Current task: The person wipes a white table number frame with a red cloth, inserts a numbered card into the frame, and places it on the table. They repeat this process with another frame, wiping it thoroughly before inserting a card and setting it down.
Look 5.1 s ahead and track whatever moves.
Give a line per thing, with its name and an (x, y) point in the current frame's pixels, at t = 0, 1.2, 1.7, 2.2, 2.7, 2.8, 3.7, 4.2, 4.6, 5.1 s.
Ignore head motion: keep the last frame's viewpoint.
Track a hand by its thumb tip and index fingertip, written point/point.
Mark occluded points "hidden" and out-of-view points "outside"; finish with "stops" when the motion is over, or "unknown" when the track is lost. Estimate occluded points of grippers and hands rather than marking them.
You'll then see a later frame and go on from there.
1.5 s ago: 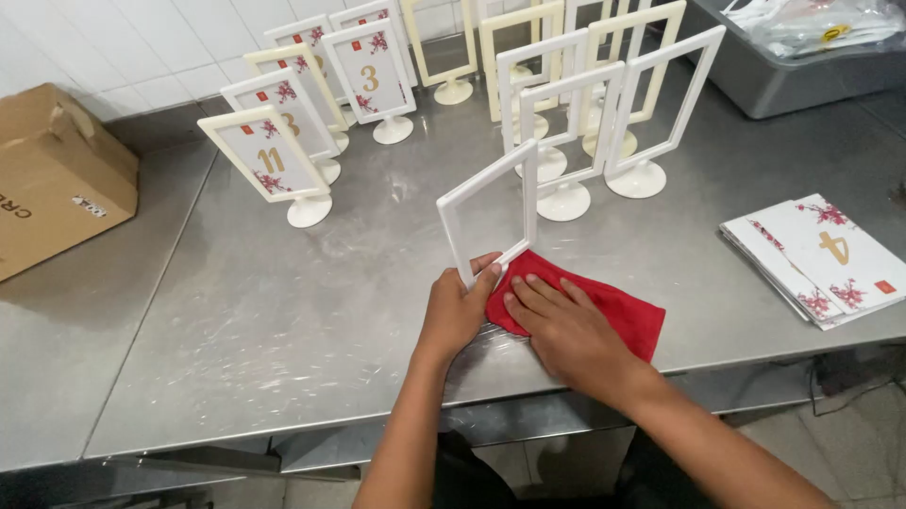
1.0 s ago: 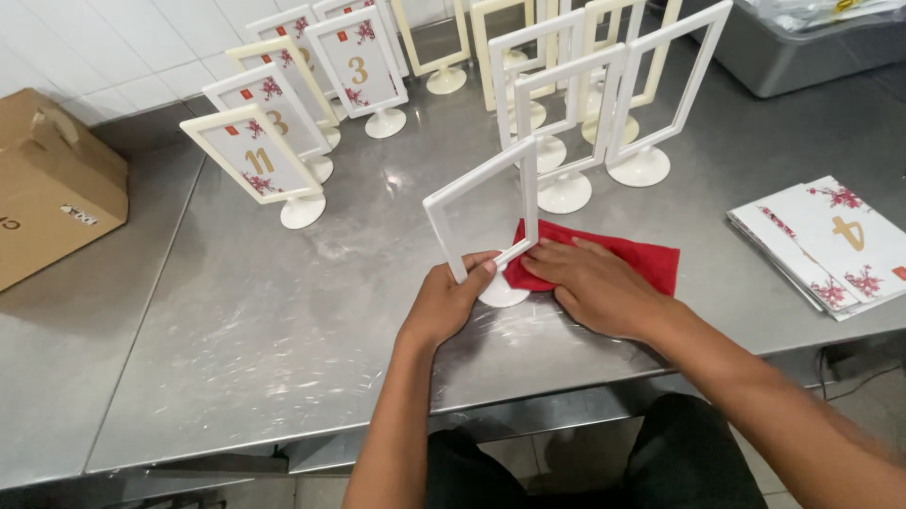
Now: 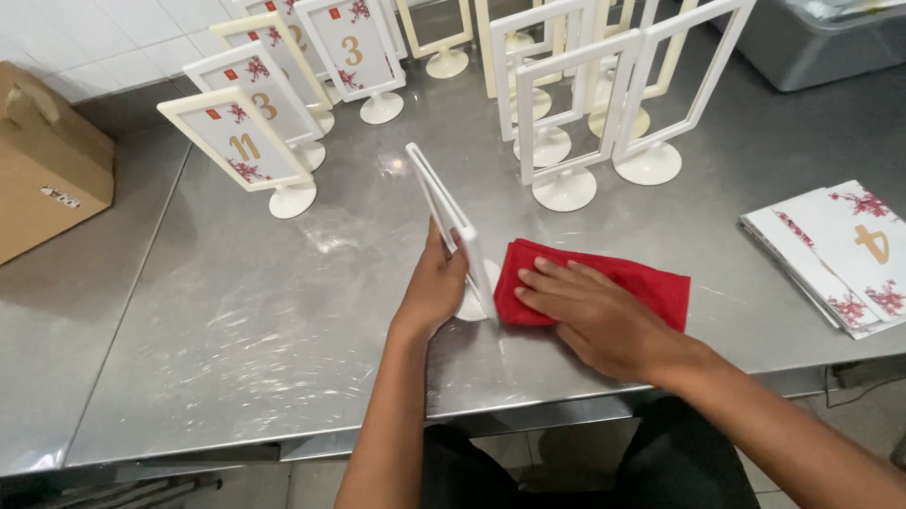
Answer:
white table number frame: (456, 238) (453, 245) (463, 243) (463, 236) (465, 233) (461, 235) (412, 304) (429, 311) (422, 308) (420, 313)
red cloth: (595, 287) (559, 271) (522, 269) (569, 309) (562, 305) (549, 284) (556, 281) (544, 303) (540, 333) (532, 324)
left hand: (469, 231)/(444, 207) (468, 238)/(462, 220) (470, 240)/(472, 218) (465, 245)/(471, 222) (467, 247)/(468, 222) (469, 249)/(473, 223) (472, 262)/(459, 250) (490, 270)/(492, 256) (485, 275)/(474, 265) (481, 271)/(499, 220)
right hand: (561, 323)/(519, 294) (503, 302)/(479, 272) (560, 265)/(531, 224) (496, 338)/(478, 334) (491, 330)/(472, 327) (489, 297)/(463, 294) (576, 263)/(573, 233) (506, 342)/(499, 290) (498, 379)/(485, 327) (482, 366)/(479, 299)

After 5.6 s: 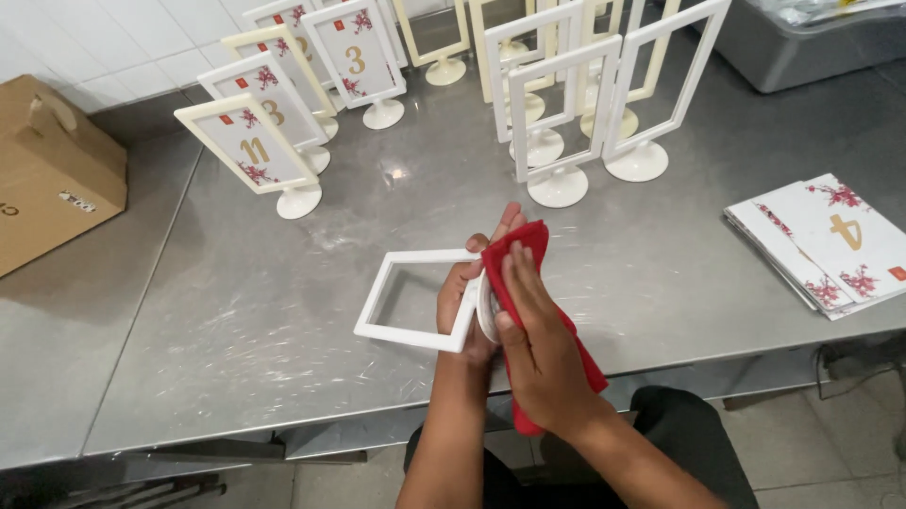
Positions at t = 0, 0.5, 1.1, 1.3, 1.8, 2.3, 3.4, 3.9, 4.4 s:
white table number frame: (428, 298) (431, 296) (435, 284) (424, 260) (462, 239) stops
red cloth: (541, 311) (536, 304) (540, 319) (552, 314) (655, 232) (649, 241) (620, 250) stops
clear plastic sheet: hidden hidden hidden hidden hidden hidden (857, 232) (840, 220) (838, 204)
left hand: (488, 263)/(474, 257) (514, 264)/(490, 249) (513, 259)/(497, 245) (488, 244)/(481, 222) (512, 263)/(508, 232) (425, 248)/(440, 230) (446, 283)/(461, 279) stops
right hand: (506, 316)/(506, 259) (519, 317)/(529, 257) (546, 265)/(551, 221) (553, 277)/(537, 253) (689, 186)/(697, 163) (686, 217)/(700, 174) (844, 233)/outside (888, 215)/(895, 248) (877, 217)/outside

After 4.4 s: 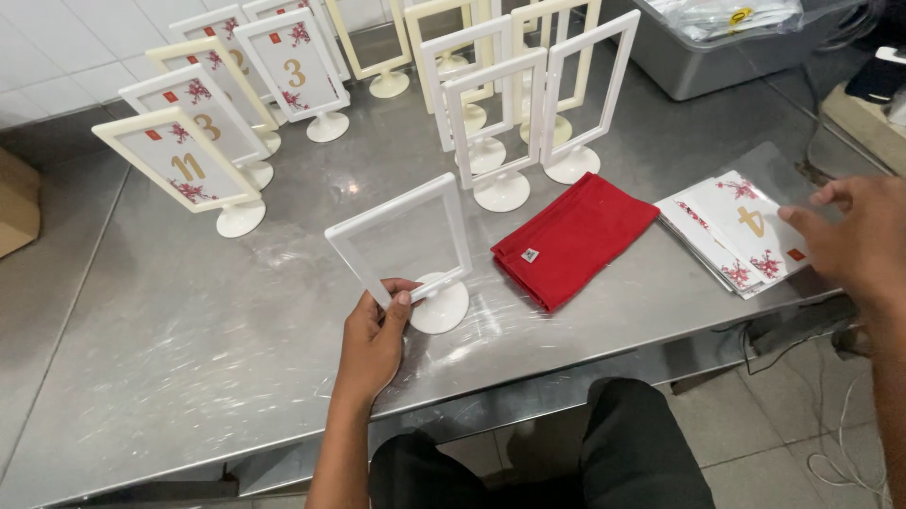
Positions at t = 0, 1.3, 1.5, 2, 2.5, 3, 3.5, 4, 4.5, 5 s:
white table number frame: (409, 250) (414, 257) (414, 257) (414, 256) (426, 254) (429, 246) (420, 247) stops
number 4 card: (750, 223) (750, 223) (750, 223) (750, 223) (750, 223) (750, 223) (764, 230) (761, 226) (751, 218) (772, 175)
clear plastic sheet: (750, 198) (390, 159) (390, 161) (401, 208) (407, 230) (427, 240) (417, 242) stops
left hand: (404, 293)/(416, 290) (376, 237)/(380, 233) (376, 237)/(383, 233) (387, 240)/(385, 223) (413, 274)/(414, 274) (421, 291)/(419, 289) stops
right hand: (782, 208)/(816, 206) (440, 126)/(452, 116) (432, 132)/(443, 121) (429, 171)/(434, 165) (441, 175)/(411, 166) (544, 176)/(529, 136) (770, 227)/(821, 221) (788, 213)/(816, 233) (794, 205)/(808, 215) (829, 162)/(840, 181)

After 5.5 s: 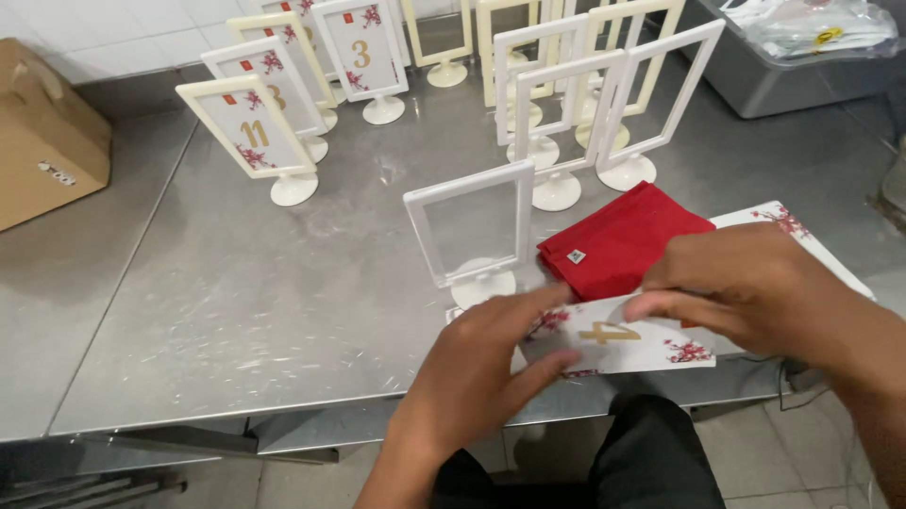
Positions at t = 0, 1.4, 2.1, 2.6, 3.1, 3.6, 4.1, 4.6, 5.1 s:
number 4 card: (617, 334) (448, 120) (429, 161) (460, 234) (472, 230) (474, 231) (471, 229) (466, 231) (457, 234)
clear plastic sheet: hidden hidden hidden hidden (779, 254) (790, 260) (819, 188) (441, 117) (428, 124)
left hand: (570, 357)/(569, 295) (457, 205)/(454, 200) (461, 216)/(456, 205) (464, 248)/(466, 230) (472, 266)/(471, 254) (472, 268)/(471, 262) (467, 256)/(457, 233) (469, 209)/(459, 210) (468, 210)/(462, 210)
right hand: (635, 327)/(641, 309) (506, 149)/(499, 149) (494, 103)/(467, 62) (500, 191)/(483, 176) (576, 202)/(570, 146) (809, 268)/(859, 266) (876, 199)/(865, 190) (554, 77)/(573, 62) (530, 82)/(551, 71)

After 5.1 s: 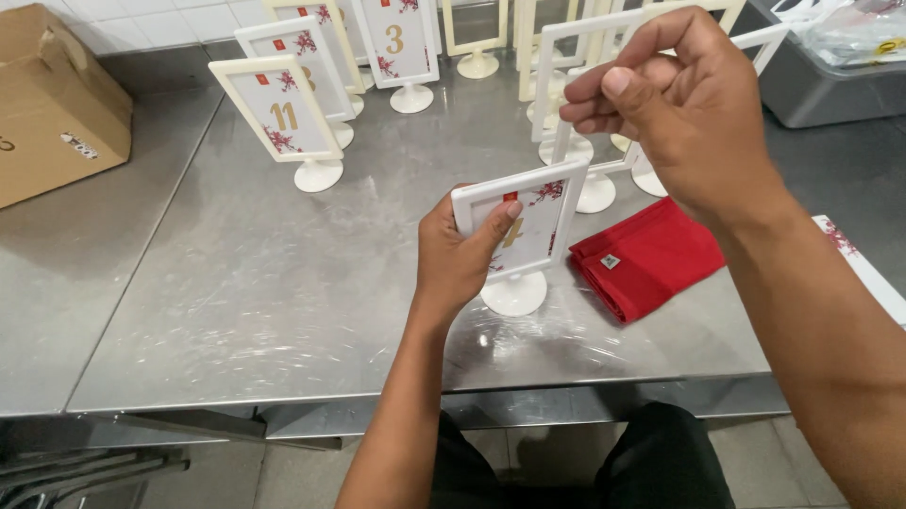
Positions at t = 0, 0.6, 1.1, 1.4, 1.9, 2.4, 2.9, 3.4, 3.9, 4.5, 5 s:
red cloth: (644, 259) (644, 259) (644, 259) (644, 259) (644, 259) (644, 259) (644, 259) (644, 259) (644, 259) (632, 242) (564, 268)
clear plastic sheet: (521, 110) (520, 117) (516, 144) (516, 166) (522, 170) (521, 171) (519, 199) (524, 222) (521, 224) (526, 229) hidden
left hand: (516, 204)/(507, 205) (514, 206)/(505, 207) (514, 208)/(504, 208) (507, 208)/(508, 198) (509, 239)/(507, 217) (506, 251)/(504, 235) (505, 249)/(503, 229) (503, 255)/(503, 245) (516, 255)/(508, 261) (524, 263)/(520, 277) (518, 274)/(513, 284)
right hand: (607, 73)/(629, 62) (592, 80)/(615, 71) (568, 123)/(578, 109) (564, 155)/(572, 147) (559, 162)/(554, 112) (572, 125)/(566, 101) (558, 158)/(546, 135) (565, 183)/(552, 157) (667, 286)/(633, 241) (654, 242)/(649, 240) (545, 272)/(541, 259)

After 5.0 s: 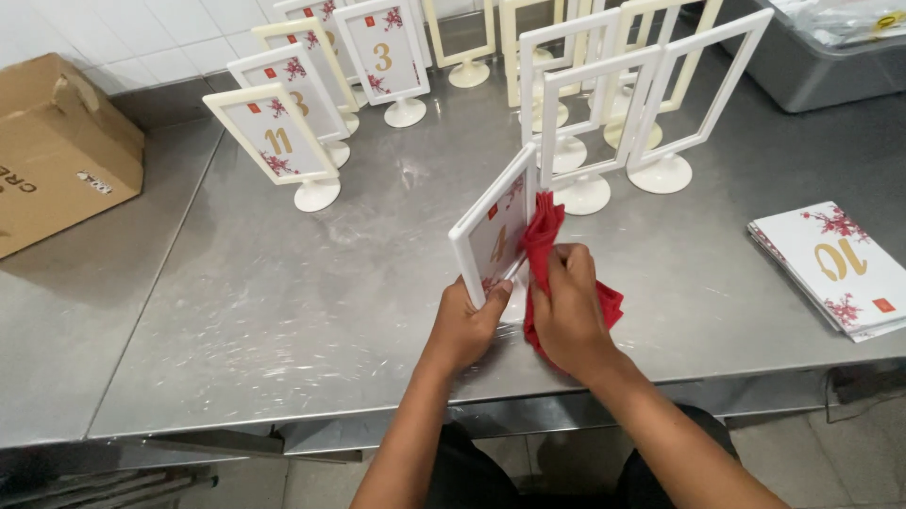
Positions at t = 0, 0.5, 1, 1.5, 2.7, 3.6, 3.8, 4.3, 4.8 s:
white table number frame: (498, 236) (490, 228) (487, 224) (494, 217) (489, 238) (489, 234) stops
red cloth: (555, 276) (557, 268) (531, 249) (490, 266) (461, 217) (525, 162) (546, 257) (561, 315) (586, 304)
number 4 card: (498, 236) (493, 228) (484, 217) hidden hidden (490, 231) stops
left hand: (509, 284)/(506, 294) (493, 301)/(500, 308) (493, 296)/(505, 304) (499, 291)/(502, 306) (492, 285)/(492, 301) (499, 272)/(495, 308) (500, 270)/(498, 306) (498, 268)/(500, 311) (495, 257)/(497, 300)
right hand: (538, 280)/(534, 266) (537, 284)/(510, 261) (515, 267)/(491, 240) (506, 290)/(472, 255) (487, 244)/(445, 225) (534, 211)/(523, 148) (539, 280)/(524, 222) (546, 336)/(519, 327) (539, 335)/(515, 295)

